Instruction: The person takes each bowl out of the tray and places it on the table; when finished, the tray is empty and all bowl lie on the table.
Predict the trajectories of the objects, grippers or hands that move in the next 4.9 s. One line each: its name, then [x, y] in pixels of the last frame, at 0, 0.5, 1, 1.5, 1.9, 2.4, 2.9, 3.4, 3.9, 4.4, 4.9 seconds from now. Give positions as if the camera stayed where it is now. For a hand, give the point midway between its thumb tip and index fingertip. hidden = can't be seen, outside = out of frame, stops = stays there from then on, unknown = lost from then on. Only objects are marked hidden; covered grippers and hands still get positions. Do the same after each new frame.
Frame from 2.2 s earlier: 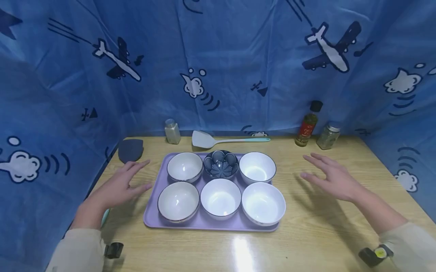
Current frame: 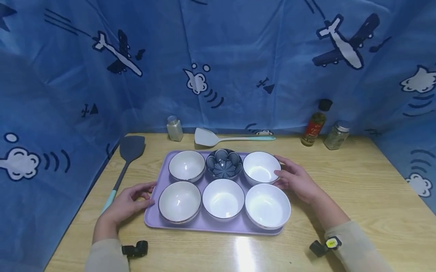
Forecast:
white bowl with dark rim: [262, 168] [262, 168] [272, 160] [286, 153] [292, 153] stops
right hand: [272, 162] [273, 162] [282, 156] [296, 151] [302, 152] [300, 152] [299, 153] [307, 151] [305, 150] [286, 164] [279, 177]

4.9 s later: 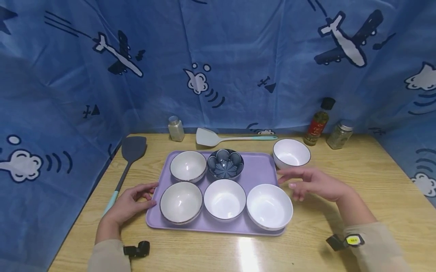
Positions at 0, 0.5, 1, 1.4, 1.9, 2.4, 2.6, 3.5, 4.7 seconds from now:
wide white bowl: [270, 207] [270, 207] [270, 207] [269, 207] [272, 203] [279, 192] [283, 188] [313, 162] [335, 152]
right hand: [281, 177] [277, 188] [273, 189] [273, 190] [275, 186] [283, 177] [288, 175] [320, 154] [343, 149]

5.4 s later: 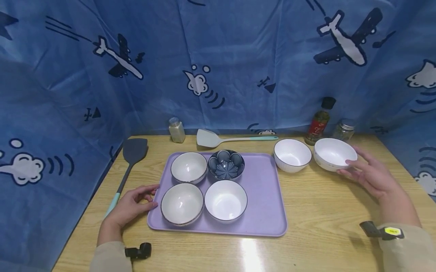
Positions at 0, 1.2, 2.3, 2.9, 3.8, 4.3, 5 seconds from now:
right hand: [341, 153] [339, 155] [352, 144] [324, 145] [272, 160] [250, 164] [239, 159]

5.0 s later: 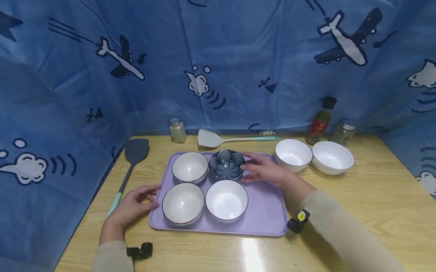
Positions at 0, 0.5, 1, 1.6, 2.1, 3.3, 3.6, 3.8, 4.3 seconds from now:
dark blue flower-patterned bowl: [227, 165] [227, 165] [229, 164] [239, 160] [251, 168] [296, 185] stops
right hand: [240, 159] [239, 158] [242, 157] [251, 155] [261, 161] [304, 175] stops

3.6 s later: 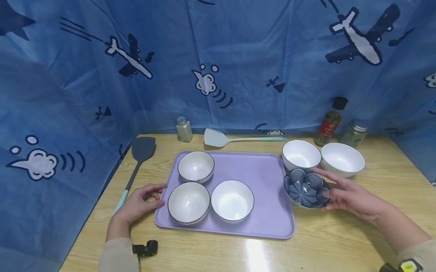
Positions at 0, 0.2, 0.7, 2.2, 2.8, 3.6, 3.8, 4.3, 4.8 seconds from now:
right hand: [314, 178] [314, 178] [315, 177] [318, 168] [293, 164] [257, 168] [250, 170] [241, 175] [236, 184]

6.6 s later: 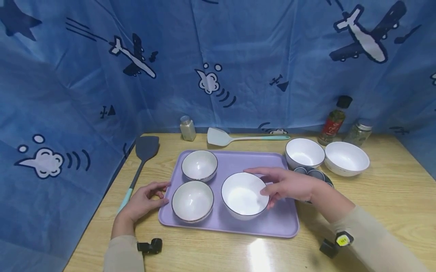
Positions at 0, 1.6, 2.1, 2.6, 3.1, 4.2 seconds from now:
white bowl with dark rim: [245, 196] [349, 201] [353, 198] [357, 196] [360, 194] [357, 193]
right hand: [252, 180] [348, 184] unknown

